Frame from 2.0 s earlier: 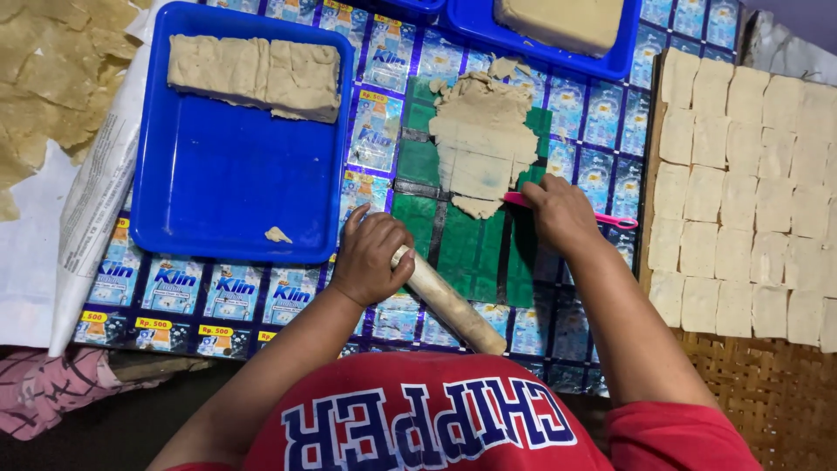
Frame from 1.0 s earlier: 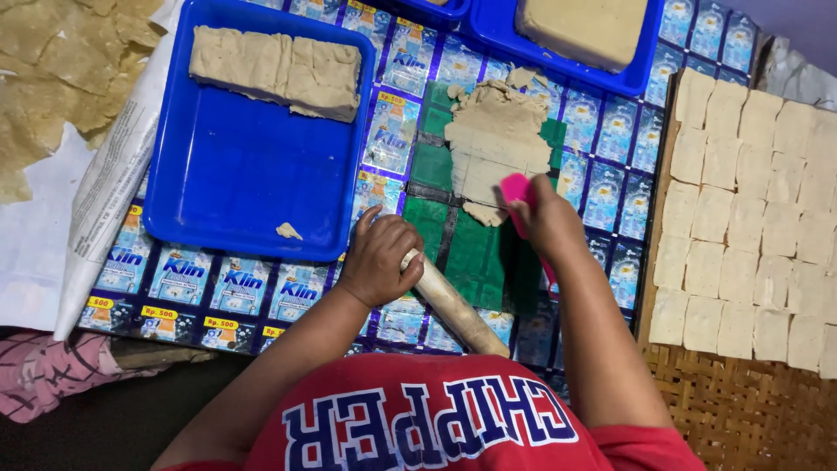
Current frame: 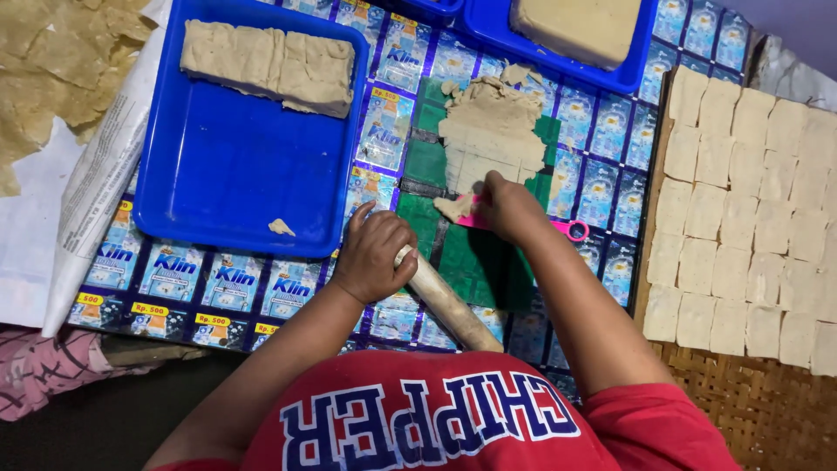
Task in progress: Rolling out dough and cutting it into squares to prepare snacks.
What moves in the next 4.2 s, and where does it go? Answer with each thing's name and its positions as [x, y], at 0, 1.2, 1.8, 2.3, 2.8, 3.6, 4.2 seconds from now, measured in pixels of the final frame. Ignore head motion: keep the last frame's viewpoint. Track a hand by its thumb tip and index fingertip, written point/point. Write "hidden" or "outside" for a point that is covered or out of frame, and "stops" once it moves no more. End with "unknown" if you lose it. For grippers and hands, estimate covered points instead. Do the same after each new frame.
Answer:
wooden rolling pin: [441, 298] [452, 307] [455, 313] [455, 337] stops
pink spatula: [517, 224] [554, 242] [594, 182] [536, 246] [521, 251] [504, 219] [515, 245]
cut dough square: hidden hidden hidden [493, 203] [486, 205] [477, 196] [473, 200]
left hand: [414, 249]/[409, 245] [417, 250]/[412, 249] [417, 251]/[414, 248] [444, 237]/[448, 228] [454, 210]/[464, 201] [488, 179]/[479, 186] [485, 192]/[483, 184]
right hand: [479, 210]/[488, 198] [550, 241]/[536, 219] [571, 185]/[576, 195] [527, 237]/[530, 245] [522, 240]/[513, 249] [495, 254]/[505, 240] [503, 248]/[503, 241]

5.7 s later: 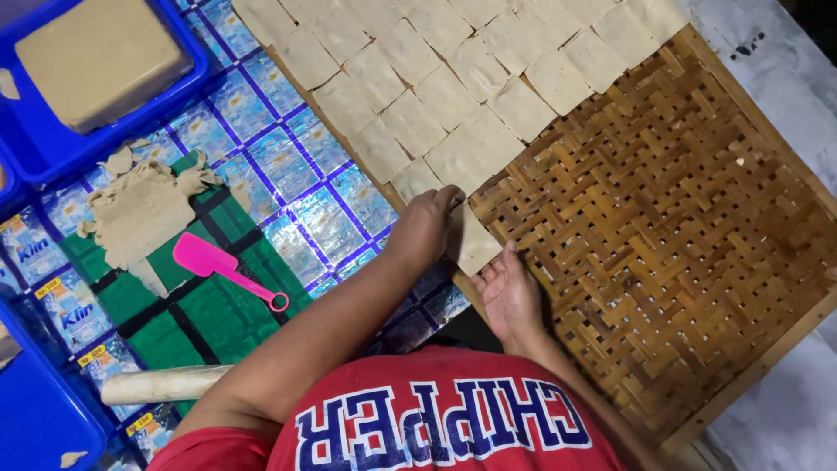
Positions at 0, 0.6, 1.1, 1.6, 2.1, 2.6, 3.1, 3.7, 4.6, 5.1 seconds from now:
wooden rolling pin: [183, 383] [183, 383] [183, 383] [183, 383] [198, 384] [172, 379] [162, 372] [161, 371] [141, 383] [151, 383]
pink spatula: [228, 271] [228, 271] [228, 271] [228, 271] [239, 260] [224, 195] [124, 242] [146, 241] [90, 279] [105, 240]
flattened dough sheet: [141, 212] [141, 212] [141, 212] [141, 212] [141, 212] [141, 212] [59, 214] [99, 207] [98, 211] [90, 206]
cut dough square: [475, 243] [470, 240] [458, 240] [462, 222] stops
left hand: [448, 220]/[454, 194] [437, 229]/[440, 215] [417, 220]/[421, 210] [211, 319]/[205, 312] [196, 413]/[164, 385] [187, 397]/[144, 381] [182, 395]/[133, 379] [180, 395]/[129, 379] [182, 391]/[134, 377] [183, 394]/[136, 378]
right hand: [519, 248]/[497, 240] [516, 246]/[493, 236] [516, 264]/[500, 255] [353, 293]/[354, 294] [266, 273]/[270, 256] [232, 210]/[244, 191] [167, 251]/[133, 232] [168, 247]/[164, 236] [115, 294]/[87, 269] [144, 257]/[97, 231]

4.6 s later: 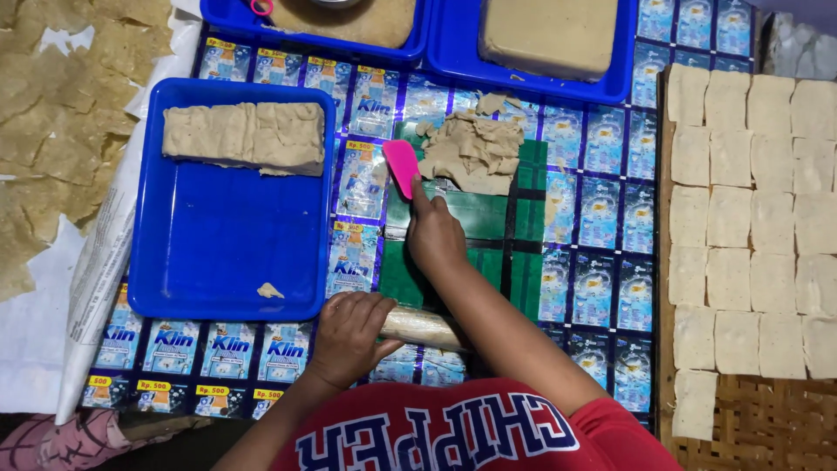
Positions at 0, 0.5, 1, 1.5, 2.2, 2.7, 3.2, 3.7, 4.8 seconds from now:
wooden rolling pin: [418, 326] [425, 334] [434, 336] [477, 331] [511, 136] [498, 155] [491, 170] [491, 172] [482, 261]
pink spatula: [413, 190] [454, 176] [464, 199] [583, 244] [598, 254] stops
flattened dough sheet: [471, 152] [480, 150] [484, 149] [484, 149] [490, 160] [483, 164] [478, 160] [480, 162] [476, 199]
left hand: [403, 337]/[391, 298] [402, 339]/[391, 301] [402, 339]/[390, 301] [427, 336]/[407, 293] [483, 146]/[449, 123] [444, 120]/[430, 133] [433, 139]/[425, 150] [443, 124]/[426, 71] [437, 253]/[427, 219]
right hand: [416, 215]/[415, 179] [457, 208]/[458, 166] [483, 229]/[469, 192] [589, 265]/[593, 241] [554, 110]/[562, 133] [545, 130]/[551, 153] [533, 144]/[540, 165] [527, 120]/[549, 80] [512, 256]/[543, 216]

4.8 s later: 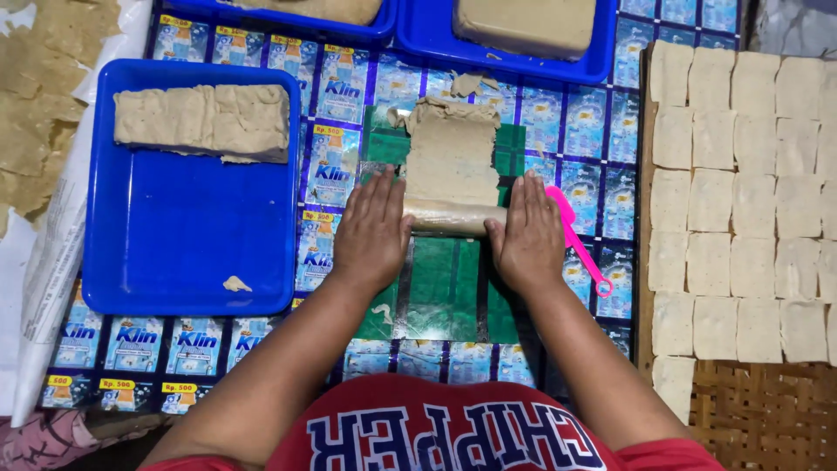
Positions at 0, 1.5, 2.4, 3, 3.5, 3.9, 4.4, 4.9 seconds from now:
wooden rolling pin: [451, 218] [451, 224] [465, 167] [457, 232] [437, 183] [354, 179] stops
pink spatula: [575, 237] [575, 237] [575, 237] [575, 237] [574, 213] [580, 210] [555, 165] [510, 159]
left hand: [411, 216]/[401, 182] [403, 244]/[400, 205] [421, 118]/[415, 75] [429, 248]/[408, 210] [407, 240]/[380, 204] [370, 237]/[358, 197] [370, 263]/[355, 222] [371, 256]/[357, 216]
right hand: [488, 220]/[519, 178] [489, 244]/[516, 203] [506, 115]/[524, 75] [528, 239]/[523, 213] [568, 231]/[572, 197] [547, 206]/[541, 201] [521, 160]/[519, 163] [479, 155]/[478, 159]

